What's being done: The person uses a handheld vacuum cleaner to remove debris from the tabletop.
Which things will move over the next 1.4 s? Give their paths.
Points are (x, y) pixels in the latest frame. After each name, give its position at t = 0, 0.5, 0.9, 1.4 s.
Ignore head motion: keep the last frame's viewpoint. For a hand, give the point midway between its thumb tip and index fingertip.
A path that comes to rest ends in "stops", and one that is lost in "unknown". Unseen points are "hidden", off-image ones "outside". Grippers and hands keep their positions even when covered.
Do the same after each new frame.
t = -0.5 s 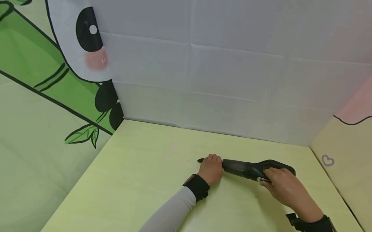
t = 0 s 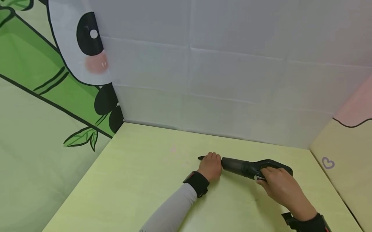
black handheld vacuum cleaner: (248, 169) (247, 166) (246, 169) (240, 175)
left hand: (212, 162) (212, 163) (209, 166) (203, 171)
right hand: (252, 180) (252, 176) (251, 177) (244, 184)

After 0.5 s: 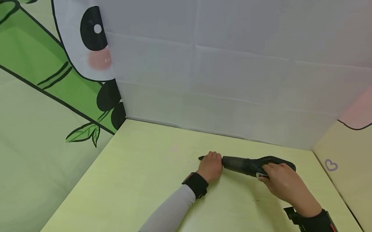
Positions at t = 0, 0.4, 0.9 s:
black handheld vacuum cleaner: (249, 166) (248, 169) (242, 175)
left hand: (213, 162) (211, 165) (205, 170)
right hand: (254, 176) (253, 178) (247, 184)

